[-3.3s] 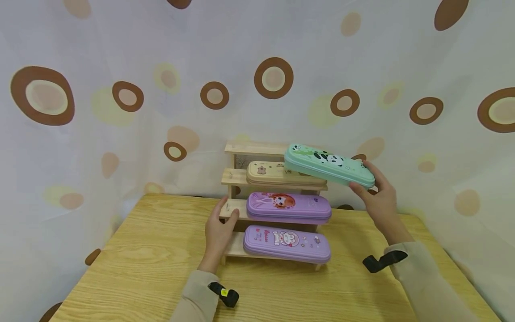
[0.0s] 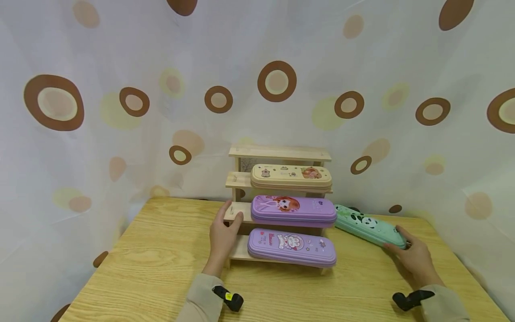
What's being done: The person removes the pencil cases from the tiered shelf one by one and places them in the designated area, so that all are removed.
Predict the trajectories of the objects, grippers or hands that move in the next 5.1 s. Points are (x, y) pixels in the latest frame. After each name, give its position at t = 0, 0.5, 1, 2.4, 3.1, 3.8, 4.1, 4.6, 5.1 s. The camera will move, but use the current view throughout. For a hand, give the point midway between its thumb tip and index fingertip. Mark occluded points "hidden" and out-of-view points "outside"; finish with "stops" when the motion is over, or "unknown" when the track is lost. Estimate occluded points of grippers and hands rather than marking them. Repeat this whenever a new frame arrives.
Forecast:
cream cartoon pencil case: (291, 177) (291, 177) (291, 177) (291, 177) (292, 177) (308, 181) (322, 184) (345, 190) (368, 201)
right hand: (391, 229) (394, 222) (388, 208) (327, 177) (317, 177) (336, 182) (351, 186) (375, 196) (398, 207)

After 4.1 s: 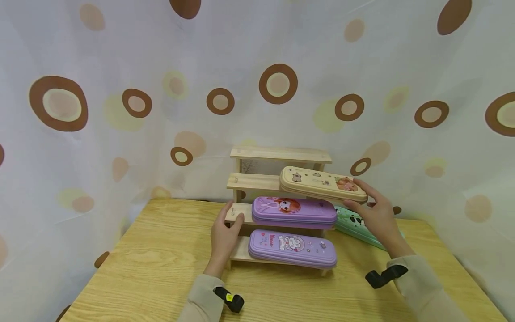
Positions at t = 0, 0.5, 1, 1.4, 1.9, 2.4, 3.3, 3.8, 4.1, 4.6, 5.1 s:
cream cartoon pencil case: (323, 185) (346, 192) (368, 202) (387, 212) (392, 233) (379, 246) (374, 251) stops
right hand: (351, 188) (375, 198) (398, 209) (417, 220) (421, 239) (406, 248) (399, 254) (395, 243) (385, 234) (366, 222) (342, 210)

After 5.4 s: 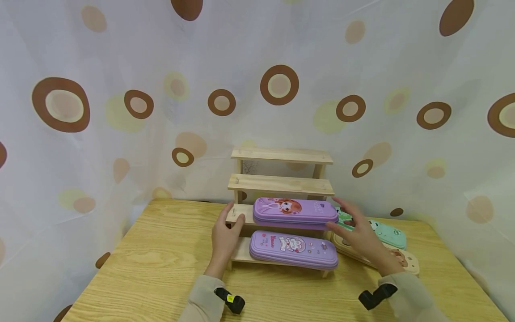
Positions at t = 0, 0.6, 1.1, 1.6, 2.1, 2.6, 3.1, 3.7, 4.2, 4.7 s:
purple pencil case with girl picture: (295, 213) (296, 212) (299, 213) (314, 218) (334, 225) (357, 234) (384, 247) (403, 263) (393, 273) (386, 277)
right hand: (333, 208) (320, 208) (322, 211) (339, 218) (359, 225) (383, 235) (411, 249) (430, 265) (420, 275) (410, 277)

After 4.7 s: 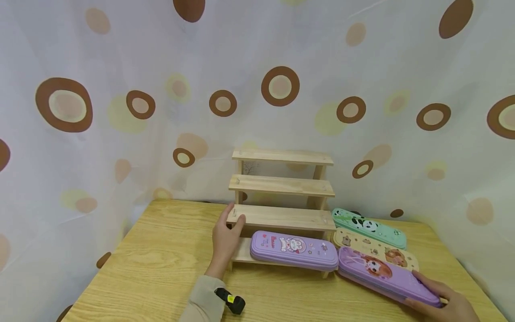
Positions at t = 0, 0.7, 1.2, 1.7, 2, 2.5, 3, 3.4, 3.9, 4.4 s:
lavender bunny pencil case: (294, 250) (294, 250) (294, 250) (294, 250) (294, 250) (294, 250) (294, 250) (294, 251) (309, 253) (330, 259)
right hand: (409, 277) (403, 271) (376, 255) (349, 247) (335, 249) (318, 249) (308, 250) (309, 250) (324, 254) (345, 260)

